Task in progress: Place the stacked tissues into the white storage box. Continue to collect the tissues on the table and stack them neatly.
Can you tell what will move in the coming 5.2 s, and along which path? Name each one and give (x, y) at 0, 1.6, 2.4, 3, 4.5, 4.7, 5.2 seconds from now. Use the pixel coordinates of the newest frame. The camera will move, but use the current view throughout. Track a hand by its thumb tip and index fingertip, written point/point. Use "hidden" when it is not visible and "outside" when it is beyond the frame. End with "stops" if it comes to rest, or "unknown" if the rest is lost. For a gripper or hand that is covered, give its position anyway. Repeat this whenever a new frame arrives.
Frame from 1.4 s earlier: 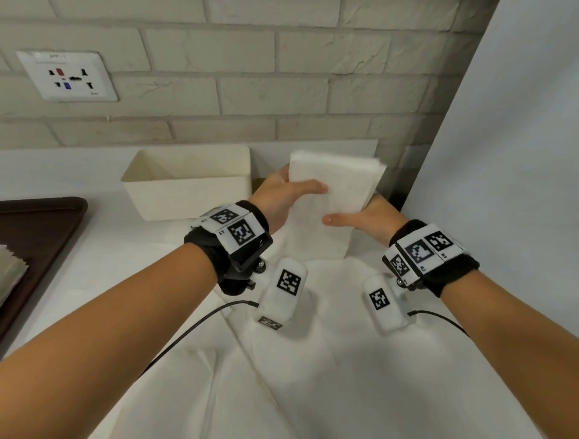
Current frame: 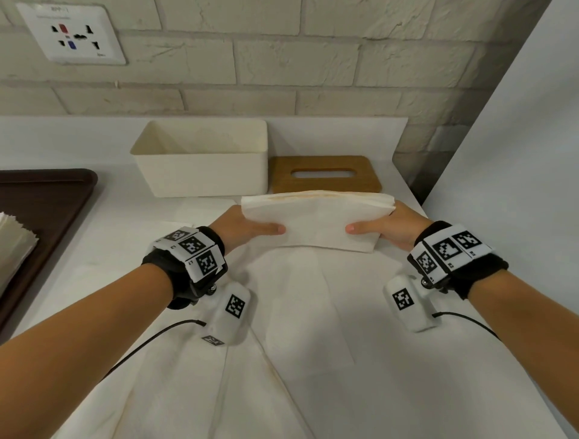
stack of white tissues: (317, 220) (207, 138) hidden hidden hidden hidden hidden
stack of white tissues: (303, 312) (303, 312) (301, 265) (144, 261) (135, 301) (122, 291) (42, 304)
left hand: (286, 230)/(280, 215) (175, 145)/(165, 146) (213, 220)/(209, 211) (89, 232)/(113, 234) outside/(72, 257) outside/(58, 251) outside
right hand: (344, 232)/(344, 212) (241, 135)/(250, 130) (293, 253)/(289, 243) (168, 278)/(177, 264) (71, 250)/(100, 215) (106, 266)/(126, 257) (215, 374)/(253, 332)

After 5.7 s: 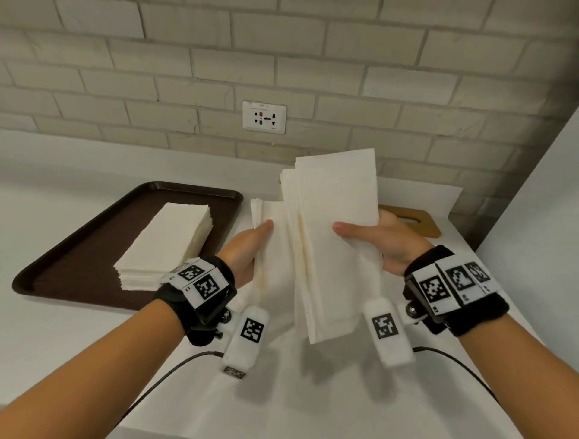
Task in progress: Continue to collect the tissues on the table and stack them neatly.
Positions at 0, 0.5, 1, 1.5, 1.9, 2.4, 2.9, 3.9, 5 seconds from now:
stack of white tissues: (321, 244) (325, 254) (323, 239) (309, 248) (223, 219) (172, 251) (162, 266) (342, 262) (341, 230)
left hand: (275, 222)/(288, 231) (289, 203)/(317, 220) (280, 217)/(296, 224) (300, 206)/(308, 217) (218, 197)/(218, 200) (159, 221)/(166, 226) (145, 237)/(154, 241) (311, 231)/(327, 235) (334, 208)/(339, 209)
right hand: (335, 229)/(330, 213) (325, 241)/(326, 226) (347, 213)/(339, 213) (314, 219)/(312, 215) (298, 238)/(301, 237) (268, 244)/(255, 242) (264, 249)/(261, 241) (359, 250)/(350, 246) (358, 258)/(357, 249)

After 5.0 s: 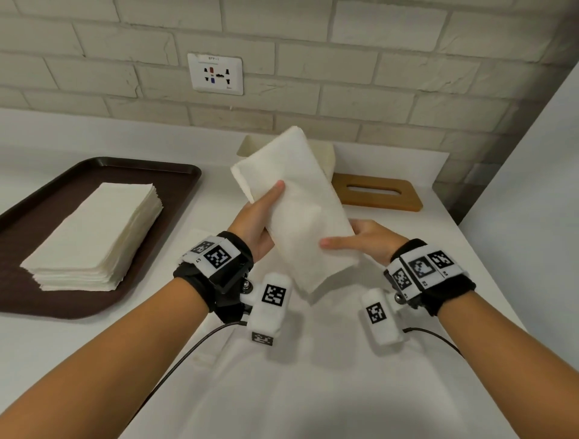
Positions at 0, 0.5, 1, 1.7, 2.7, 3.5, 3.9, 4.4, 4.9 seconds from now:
stack of white tissues: (299, 210) (351, 253) (351, 262) (348, 272) (386, 225) (383, 273) (384, 268) (378, 278) (376, 254)
left hand: (286, 184)/(296, 185) (318, 266)/(311, 247) (325, 270)/(314, 253) (324, 285)/(307, 263) (385, 225)/(379, 205) (349, 275)/(347, 257) (352, 273)/(350, 257) (357, 280)/(340, 262) (341, 260)/(343, 246)
right hand: (318, 243)/(321, 231) (395, 246)/(397, 233) (387, 267)/(387, 266) (382, 278)/(378, 261) (380, 238)/(383, 218) (420, 283)/(416, 269) (416, 281)/(409, 264) (416, 295)/(408, 280) (410, 266)/(403, 253)

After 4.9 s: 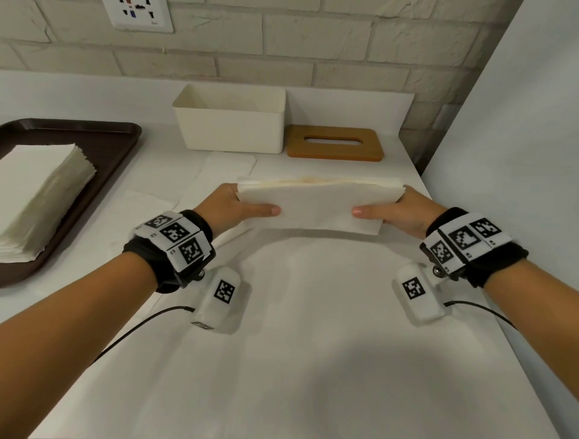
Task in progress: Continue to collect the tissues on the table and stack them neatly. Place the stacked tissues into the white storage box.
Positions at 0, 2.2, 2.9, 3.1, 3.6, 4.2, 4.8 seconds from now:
stack of white tissues: (317, 205) (238, 96) hidden hidden hidden hidden hidden
stack of white tissues: hidden hidden (203, 228) (221, 226) (180, 189) (138, 221) (110, 208)
left hand: (278, 213)/(279, 199) (205, 87)/(192, 76) (126, 220)/(119, 203) (139, 233)/(107, 195) (133, 207)/(139, 212) (112, 189)/(135, 191) (90, 189)/(101, 182)
right hand: (353, 216)/(349, 203) (259, 95)/(278, 75) (215, 224)/(244, 203) (239, 220)/(255, 209) (203, 132)/(196, 120) (140, 169)/(144, 165) (228, 175)/(243, 167)

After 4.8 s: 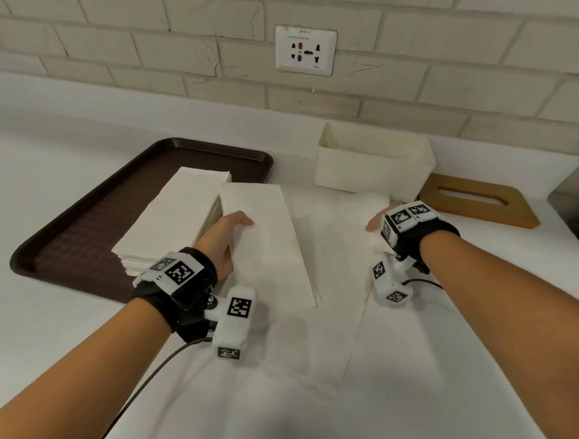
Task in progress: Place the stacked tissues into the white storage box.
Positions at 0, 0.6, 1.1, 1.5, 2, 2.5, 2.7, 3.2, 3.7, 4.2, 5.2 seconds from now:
stack of white tissues: (267, 244) (312, 219) (277, 229) (248, 247) (354, 232) (371, 245) (360, 241) (381, 216) (384, 246) (380, 238) (424, 210)
left hand: (255, 223)/(263, 218) (280, 183)/(303, 186) (265, 205)/(262, 200) (234, 216)/(234, 210) (349, 200)/(354, 201) (382, 167)/(405, 193) (377, 205)/(383, 207) (346, 206)/(342, 193) (347, 243)/(348, 230) (340, 243)/(333, 229) (429, 201)/(424, 188)
right hand: (372, 223)/(382, 215) (322, 206)/(318, 200) (321, 260)/(335, 246) (348, 288)/(356, 259) (373, 179)/(375, 177) (384, 189)/(388, 184) (373, 190)/(387, 148) (436, 219)/(433, 202) (417, 265)/(420, 253) (417, 246)/(418, 237) (418, 238)/(420, 223)

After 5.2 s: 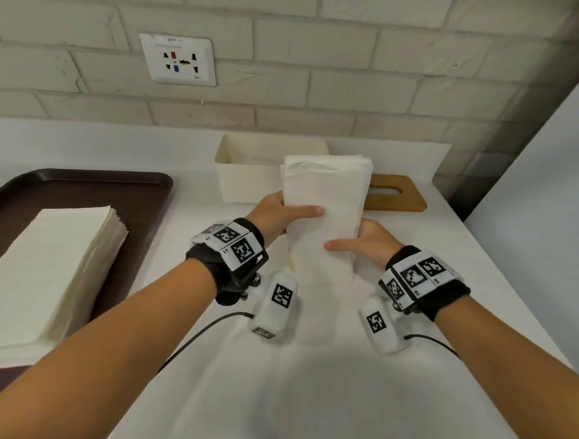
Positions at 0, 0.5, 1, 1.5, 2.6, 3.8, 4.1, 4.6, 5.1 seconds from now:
stack of white tissues: (324, 217) (337, 211) (327, 206) (321, 236) (321, 241) (306, 137) (281, 113) (276, 127) (271, 141)
left hand: (323, 210)/(319, 196) (333, 229)/(325, 198) (280, 217)/(281, 201) (295, 247)/(279, 231) (298, 256)/(286, 241) (270, 149)/(270, 142) (244, 122)/(243, 120) unknown
right hand: (323, 246)/(325, 228) (327, 218)/(335, 201) (366, 216)/(363, 199) (350, 248)/(342, 223) (349, 260)/(341, 242) (336, 147)/(335, 143) (311, 119)/(317, 120) unknown

